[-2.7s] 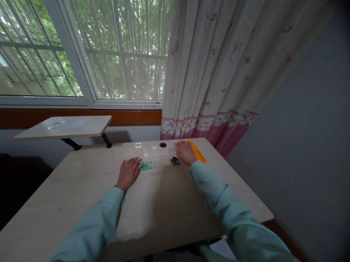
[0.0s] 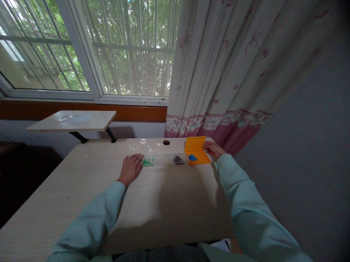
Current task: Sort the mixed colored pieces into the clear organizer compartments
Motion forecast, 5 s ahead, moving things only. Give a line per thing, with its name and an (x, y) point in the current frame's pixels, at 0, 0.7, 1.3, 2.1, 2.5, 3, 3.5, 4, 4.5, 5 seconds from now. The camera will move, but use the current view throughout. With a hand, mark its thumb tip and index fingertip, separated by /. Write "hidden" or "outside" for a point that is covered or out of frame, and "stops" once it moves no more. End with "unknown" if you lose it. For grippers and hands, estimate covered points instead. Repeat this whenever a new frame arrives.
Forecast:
clear box with black pieces: (178, 159) (178, 159) (178, 159) (179, 156) (195, 153) (198, 157) stops
clear box for white pieces: (164, 159) (164, 159) (164, 159) (164, 159) (164, 159) (164, 159) (164, 160) (199, 152) stops

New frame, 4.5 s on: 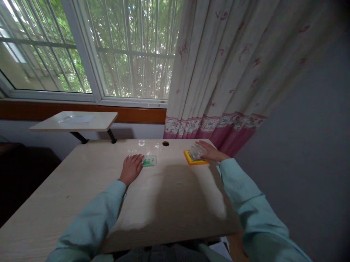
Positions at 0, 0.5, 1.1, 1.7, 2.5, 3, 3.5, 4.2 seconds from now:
clear box for green pieces: (149, 161) (148, 161) (192, 148) (198, 151) stops
small clear box for yellow pieces: hidden hidden (139, 160) (138, 162) (147, 161) (173, 154) (199, 147) (199, 147)
bunch of green pieces: (148, 162) (147, 162) (190, 148) (197, 152) stops
left hand: (142, 163)/(144, 157) (142, 163)/(143, 155) (142, 163)/(141, 153) (139, 168)/(137, 155) (144, 167)/(141, 153) (145, 169)/(144, 156) (144, 169)/(145, 158) (150, 180)/(149, 166)
right hand: (197, 158)/(194, 143) (149, 166)/(147, 161) (195, 152)/(191, 142) (203, 154)/(199, 145) (152, 166)/(149, 160) unknown

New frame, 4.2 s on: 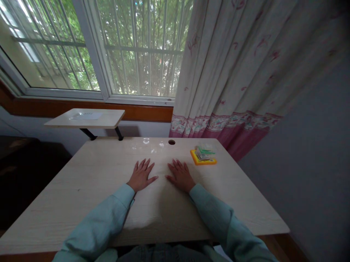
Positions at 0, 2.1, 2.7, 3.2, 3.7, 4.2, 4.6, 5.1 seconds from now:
yellow plastic case: (203, 158) (203, 158) (183, 157) (164, 161) stops
clear box with black pieces: (205, 156) (205, 156) (184, 156) (164, 159) stops
clear box for white pieces: (205, 154) (205, 154) (184, 154) (164, 156) stops
clear box for green pieces: (206, 151) (206, 151) (184, 151) (163, 153) (161, 151) stops
small clear box for yellow pieces: (207, 147) (207, 147) (184, 146) (164, 147) (160, 148) (138, 160) (137, 163) (131, 161)
bunch of green pieces: (206, 152) (206, 152) (183, 151) (162, 154) stops
left hand: (156, 178)/(155, 164) (156, 177)/(154, 164) (155, 174)/(153, 161) (152, 170)/(148, 156) (150, 168)/(149, 157) (140, 163)/(141, 157) (137, 164)/(141, 160) (127, 160)/(130, 155)
right hand: (167, 177)/(168, 164) (224, 148)/(214, 147) (197, 145)/(186, 147) (175, 152)/(174, 146) (159, 153)/(159, 143) (141, 166)/(139, 159) (140, 166)/(138, 161) (139, 156)/(136, 157)

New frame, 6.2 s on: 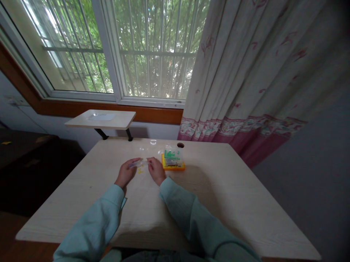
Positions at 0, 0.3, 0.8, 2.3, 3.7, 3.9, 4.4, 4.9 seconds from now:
clear box for green pieces: (173, 154) (173, 154) (173, 154) (171, 153) (139, 157) (138, 157) (139, 157) (143, 158)
small clear box for yellow pieces: (141, 162) (137, 159) (107, 155) (115, 153) stops
bunch of green pieces: (171, 154) (171, 154) (171, 154) (168, 153) hidden hidden hidden (145, 160)
left hand: (135, 167)/(139, 159) (128, 158)/(128, 157) (98, 159)/(88, 156) (117, 152)/(112, 146) (138, 158)/(141, 153) (137, 159)/(141, 152) (139, 158)/(142, 153) (136, 156)/(139, 150)
right hand: (150, 165)/(147, 161) (148, 163)/(147, 156) (128, 192)/(124, 188) (171, 158)/(170, 147) (144, 161)/(142, 157) (144, 161)/(143, 159) (144, 160)/(143, 160) (148, 150)/(147, 148)

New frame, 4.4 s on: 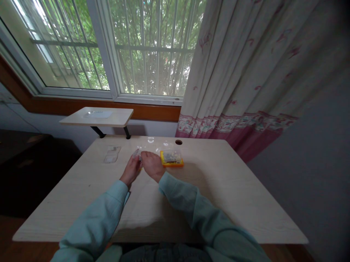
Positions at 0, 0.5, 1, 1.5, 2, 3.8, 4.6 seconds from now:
clear box for green pieces: (138, 154) (143, 155) (136, 155) (138, 156) (138, 157) (86, 155) (104, 154)
bunch of green pieces: hidden (144, 158) (134, 158) (138, 162) (140, 166) stops
left hand: (138, 156)/(140, 151) (134, 154)/(138, 148) (134, 156)/(134, 149) (136, 160)/(137, 151) (134, 159)/(136, 154) (80, 162)/(71, 159) (105, 156)/(91, 160)
right hand: (142, 158)/(142, 157) (147, 147)/(145, 146) (147, 159)/(144, 153) (148, 165)/(146, 159) (148, 165)/(142, 157) (153, 164)/(152, 154) (159, 160)/(154, 154)

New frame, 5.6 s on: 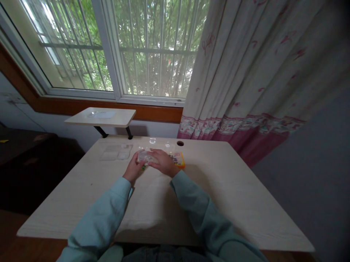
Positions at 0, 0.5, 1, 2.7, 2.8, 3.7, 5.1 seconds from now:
right hand: (148, 164)/(146, 153) (146, 161)/(143, 156) (147, 155)/(148, 156) (147, 158)/(145, 157) unknown

